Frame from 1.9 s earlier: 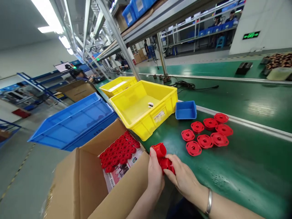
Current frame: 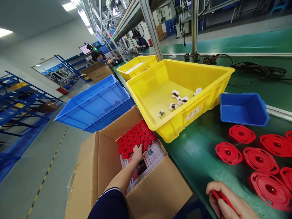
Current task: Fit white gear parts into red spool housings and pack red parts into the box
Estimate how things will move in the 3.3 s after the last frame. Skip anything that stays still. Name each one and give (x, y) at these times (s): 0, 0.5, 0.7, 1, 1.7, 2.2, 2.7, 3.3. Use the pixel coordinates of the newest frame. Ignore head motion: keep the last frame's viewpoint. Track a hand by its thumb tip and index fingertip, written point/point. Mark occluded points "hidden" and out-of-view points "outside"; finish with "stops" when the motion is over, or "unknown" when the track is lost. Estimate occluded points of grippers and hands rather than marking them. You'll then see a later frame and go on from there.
red spool housing: hidden hidden hidden (143, 153) (179, 201) (213, 210) (214, 217) (205, 205)
red spool housing: hidden hidden hidden hidden (183, 175) (210, 176) (215, 183) (198, 171)
stack of red spool lids: hidden hidden hidden hidden (237, 209) (232, 216) (223, 217) (243, 215)
left hand: (146, 150)/(143, 145) (148, 150)/(146, 144) (149, 150)/(147, 145) (146, 145)/(145, 144) (175, 172)/(187, 168) (204, 181)/(199, 160) (211, 179)/(205, 167) (201, 176)/(194, 158)

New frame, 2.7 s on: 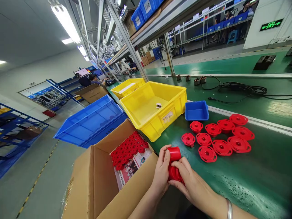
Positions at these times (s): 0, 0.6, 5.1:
red spool housing: (174, 173) (169, 168) hidden
red spool housing: (174, 154) (166, 150) hidden
stack of red spool lids: (181, 175) (186, 166) (181, 166)
left hand: (168, 149)/(171, 148) (164, 150)/(166, 145) (127, 148)/(135, 144)
right hand: (173, 180)/(171, 167) (178, 167)/(177, 160) (176, 167)/(174, 161)

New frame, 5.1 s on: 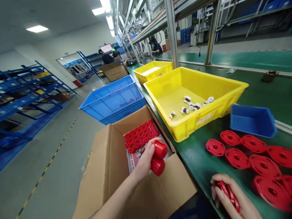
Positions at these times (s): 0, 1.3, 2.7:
red spool housing: (160, 149) (207, 170) (224, 161)
red spool housing: (157, 165) (213, 198) (253, 180)
stack of red spool lids: (228, 194) (237, 212) outside
left hand: (153, 144)/(160, 141) (205, 168)/(199, 157) (227, 177)/(237, 160)
right hand: (217, 192)/(214, 181) (223, 210)/(222, 198) (247, 216)/(259, 207)

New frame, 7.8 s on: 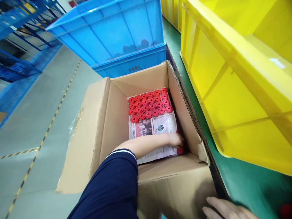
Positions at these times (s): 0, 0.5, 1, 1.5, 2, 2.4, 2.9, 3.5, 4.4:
open cardboard box: (144, 137) (144, 137) (144, 137) (133, 156) (129, 160) (127, 161) (129, 170) stops
left hand: (182, 149)/(182, 146) (179, 146)/(182, 141) (157, 142)/(160, 138) (172, 185)/(170, 169) (176, 186)/(170, 172) (175, 188)/(172, 174) outside outside unknown

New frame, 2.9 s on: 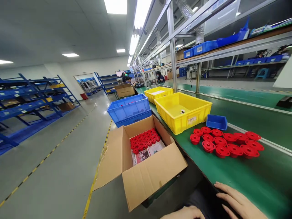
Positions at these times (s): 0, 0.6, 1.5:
left hand: outside (202, 201)/(198, 194) (204, 136)/(199, 128)
right hand: (226, 209)/(216, 194) (224, 206)/(215, 195) (265, 156)/(259, 148)

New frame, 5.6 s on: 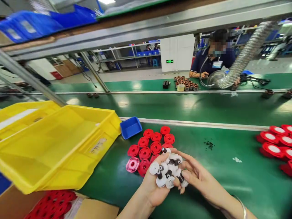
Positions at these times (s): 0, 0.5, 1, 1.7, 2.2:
handful of white gears: (168, 170) (178, 173) (187, 178) (184, 188) (183, 196)
white gear with black shaft: (183, 180) (199, 171) (192, 163) (196, 168) (193, 156)
left hand: (170, 153)/(175, 151) (181, 159)/(181, 155) (186, 161)/(191, 158) (188, 168)/(191, 169) (189, 177)/(196, 183)
right hand: (184, 173)/(175, 154) (202, 165)/(198, 165) (198, 170)/(193, 165) (195, 172)/(195, 165) (195, 152)/(191, 157)

